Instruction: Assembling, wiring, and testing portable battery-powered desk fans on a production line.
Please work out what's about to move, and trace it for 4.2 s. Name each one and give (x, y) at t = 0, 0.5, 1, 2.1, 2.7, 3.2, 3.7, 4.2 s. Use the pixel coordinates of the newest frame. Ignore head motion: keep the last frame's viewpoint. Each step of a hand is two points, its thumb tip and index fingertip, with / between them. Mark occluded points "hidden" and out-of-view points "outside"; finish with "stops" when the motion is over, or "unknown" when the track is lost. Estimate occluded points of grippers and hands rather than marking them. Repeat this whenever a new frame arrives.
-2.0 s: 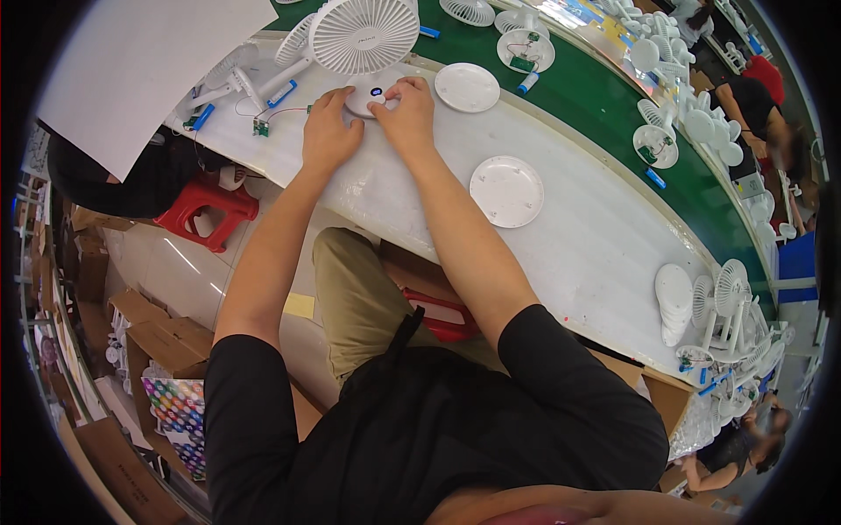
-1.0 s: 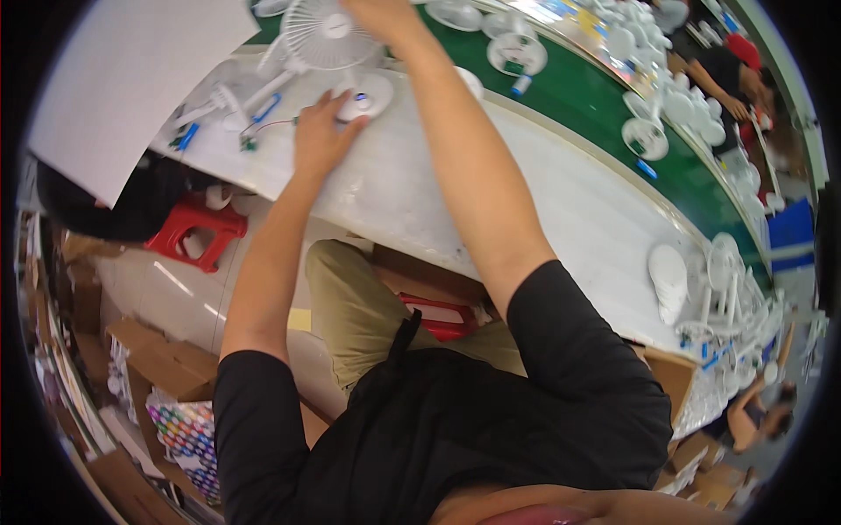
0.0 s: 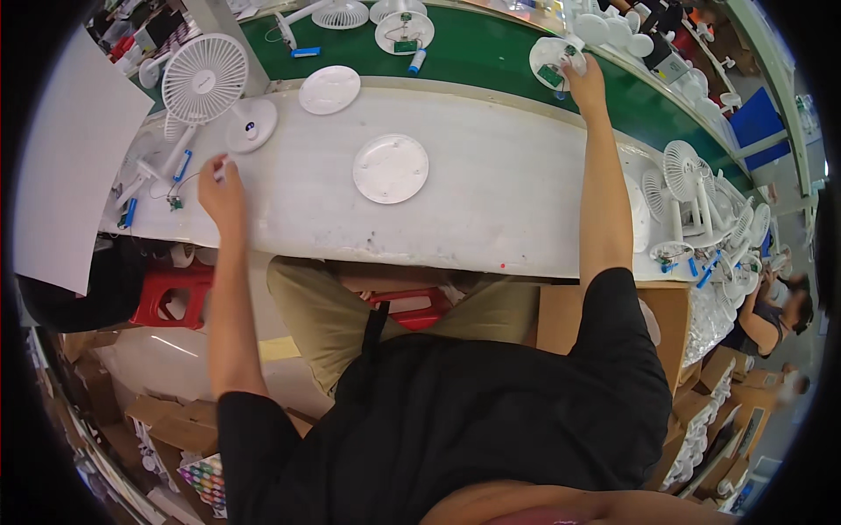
white desk fan: (557, 60) (497, 172) (477, 248) (508, 238) (505, 246) (501, 222) (317, 277) (260, 249)
white round base cover: (390, 168) (390, 168) (390, 168) (390, 168) (390, 168) (390, 168) (419, 168) (451, 168)
blue cylindrical battery: (561, 93) (492, 221) (470, 297) (500, 264) (513, 225) (495, 206) (283, 216) (243, 231)
left hand: (243, 161)/(236, 149) (510, 211)/(493, 155) (459, 221)/(455, 207) (456, 216)/(462, 201) (461, 233)/(467, 219) (473, 222)/(465, 212) (251, 157)/(251, 164) (215, 218)/(213, 222)
right hand: (565, 70)/(573, 60) (543, 137)/(537, 134) (537, 227)/(551, 198) (515, 295)/(529, 273) (537, 256)/(541, 238) (527, 218)/(530, 206) (500, 209)/(499, 184) (465, 180)/(466, 170)

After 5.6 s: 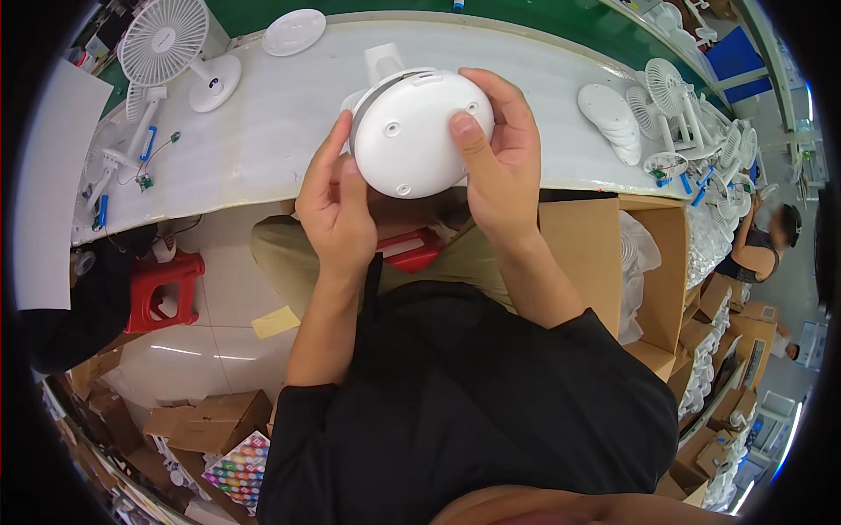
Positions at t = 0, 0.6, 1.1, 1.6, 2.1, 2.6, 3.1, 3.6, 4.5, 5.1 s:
white desk fan: (401, 105) (411, 110) (405, 130) (410, 134) (465, 200) (459, 223) (449, 260) (454, 256) (453, 229) (578, 13)
white round base cover: (422, 135) (419, 142) (413, 165) (413, 171) (423, 225) (400, 248) (401, 298) (398, 303) (367, 294) (561, 14)
left hand: (363, 165)/(332, 119) (378, 183)/(339, 138) (369, 187)/(353, 146) (344, 173)/(366, 151) (350, 163)/(395, 168) (325, 169)/(375, 179) (351, 215)/(393, 234) (328, 241)/(384, 247) (298, 212)/(353, 204) (384, 143)/(381, 133)
right hand: (452, 124)/(462, 79) (435, 142)/(451, 92) (429, 174)/(433, 118) (417, 178)/(419, 140) (447, 216)/(423, 176) (433, 263)/(391, 194) (413, 302)/(368, 231) (397, 308)/(370, 206) (392, 324)/(371, 210) (564, 17)/(574, 2)

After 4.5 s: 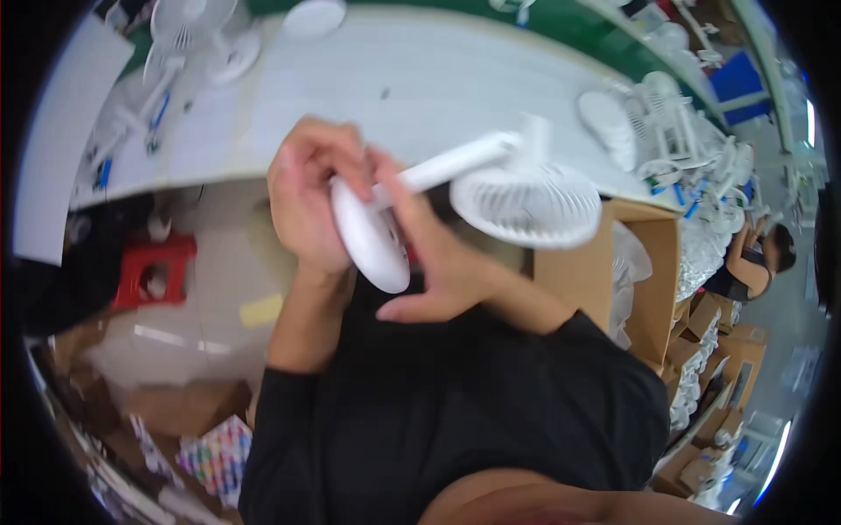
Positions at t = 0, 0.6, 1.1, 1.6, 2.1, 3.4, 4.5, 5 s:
white desk fan: (453, 184) (582, 26) (611, 39) stops
white desk fan: hidden outside outside outside (490, 51) (443, 94) (432, 107) (447, 95)
white round base cover: (365, 239) (567, 24) (600, 35) stops
blue cylindrical battery: hidden (528, 22) (511, 14) outside (503, 133) (460, 177) (452, 180) (483, 159)
left hand: (309, 157)/(361, 157) (389, 127)/(387, 117) (396, 128)/(393, 118) (394, 128)/(391, 120) (474, 95)/(459, 57) (454, 108)/(448, 93) (405, 111)/(408, 88) (404, 108)/(414, 95)
right hand: (385, 290)/(376, 170) (569, 28)/(580, 14) outside outside (540, 26)/(528, 42) (471, 87)/(459, 77) (430, 95)/(419, 83) (481, 56)/(483, 36)

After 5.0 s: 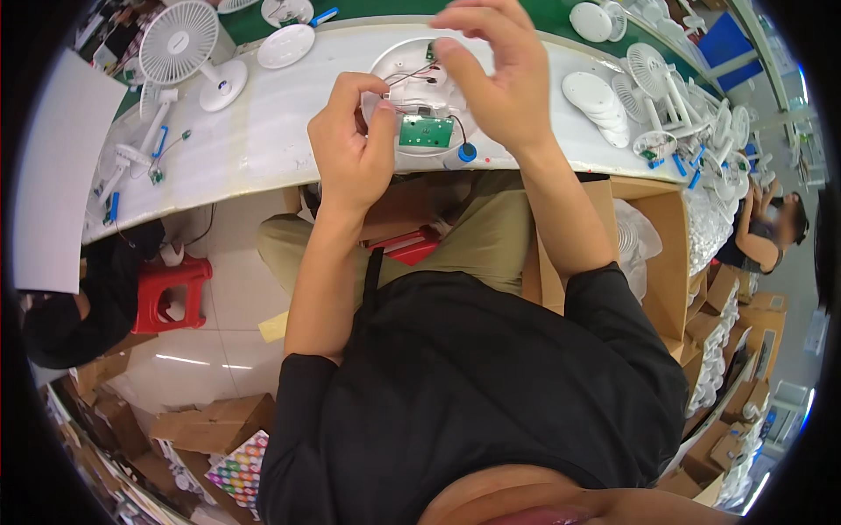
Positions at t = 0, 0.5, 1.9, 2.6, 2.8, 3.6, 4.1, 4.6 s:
white desk fan: (420, 96) (437, 86) (399, 91) (408, 94) (398, 91) (415, 130) (411, 161) (431, 179)
white round base cover: (586, 91) (586, 91) (588, 91) (461, 132) (444, 125) (429, 145) (416, 184) (369, 203)
blue cylindrical battery: (467, 152) (464, 171) (406, 88) hidden hidden hidden hidden hidden
left hand: (381, 114)/(389, 101) (399, 99)/(410, 81) (360, 100)/(360, 86) (380, 138)/(360, 93) (380, 145)/(363, 98) (394, 170)/(377, 132) (373, 184)/(379, 168) (299, 139)/(346, 139)
right hand: (441, 54)/(439, 35) (488, 165)/(478, 141) (602, 95)/(615, 85) (489, 143)/(507, 90) (470, 128)/(489, 79) (448, 148)/(454, 97) (420, 191)/(415, 144) (402, 223)/(387, 157)

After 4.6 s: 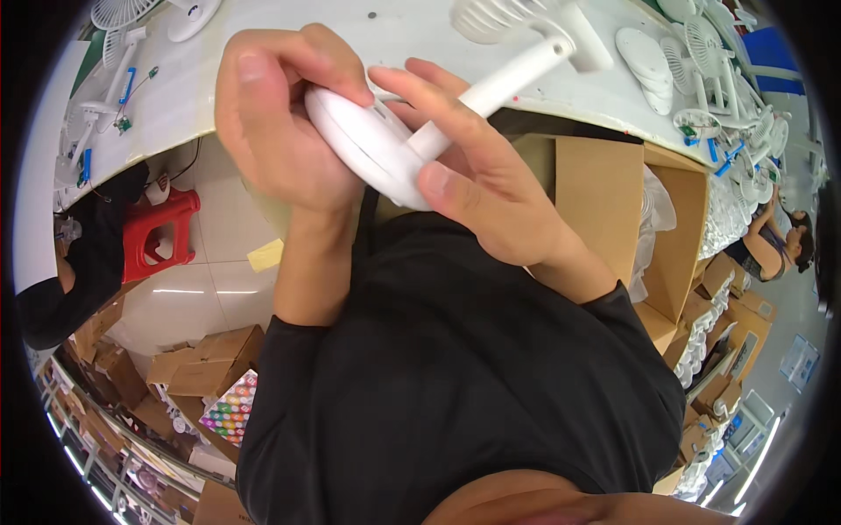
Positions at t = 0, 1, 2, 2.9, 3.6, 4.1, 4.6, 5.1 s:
white desk fan: (447, 115) (447, 115) (465, 152) (460, 103) outside stops
white desk fan: hidden hidden hidden outside outside outside (456, 42) (435, 57)
white round base cover: (360, 152) (332, 232) (305, 231) (323, 217) outside hidden hidden hidden
blue cylindrical battery: hidden hidden hidden outside outside outside (436, 166) (459, 168)
left hand: (250, 68)/(325, 62) (196, 177)/(322, 153) (180, 162)/(324, 157) (294, 91)/(364, 89) (340, 39)/(340, 37) (347, 11)/outside (444, 74)/(422, 36) (405, 40)/(390, 12)
right hand: (406, 185)/(390, 87) (363, 254)/(322, 103) (356, 298)/(321, 72) (371, 218)/(354, 92) outside outside (504, 55)/(521, 20) (455, 18)/(447, 3)

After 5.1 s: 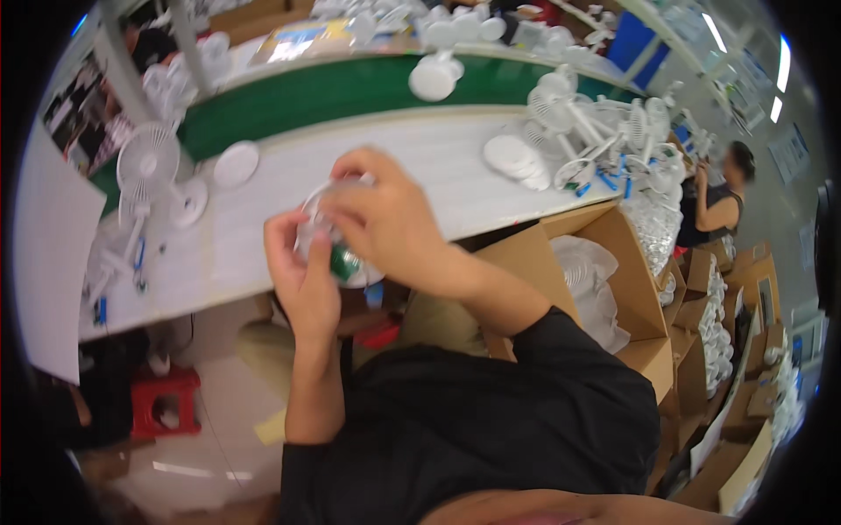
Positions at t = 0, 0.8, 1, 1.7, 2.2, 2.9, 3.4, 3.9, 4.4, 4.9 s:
white desk fan: (339, 236) (360, 201) (362, 200) (364, 207) (351, 200) (345, 213) (329, 207) (341, 235) (350, 268) (348, 275)
white round base cover: (507, 154) (507, 154) (507, 154) (507, 154) (507, 154) (499, 145) (375, 232) (360, 260) (364, 296) (361, 304)
blue cylindrical battery: (374, 294) (403, 242) (405, 247) (368, 222) (346, 201) (345, 216) hidden hidden hidden hidden
left hand: (322, 232)/(312, 219) (328, 213)/(329, 196) (331, 216)/(331, 199) (335, 223)/(336, 206) (329, 213)/(322, 197) (300, 235)/(300, 216) (323, 259)/(303, 227) (328, 294)/(299, 260) (338, 319)/(317, 287) (334, 322)/(319, 293)
right hand: (340, 214)/(333, 208) (434, 207)/(430, 191) (422, 249)/(412, 234) (395, 225)/(390, 211) (382, 193)/(382, 186) (492, 149)/(512, 131) (403, 235)/(413, 182) (377, 263)/(385, 214) (378, 302)/(378, 255) (367, 310)/(354, 269)

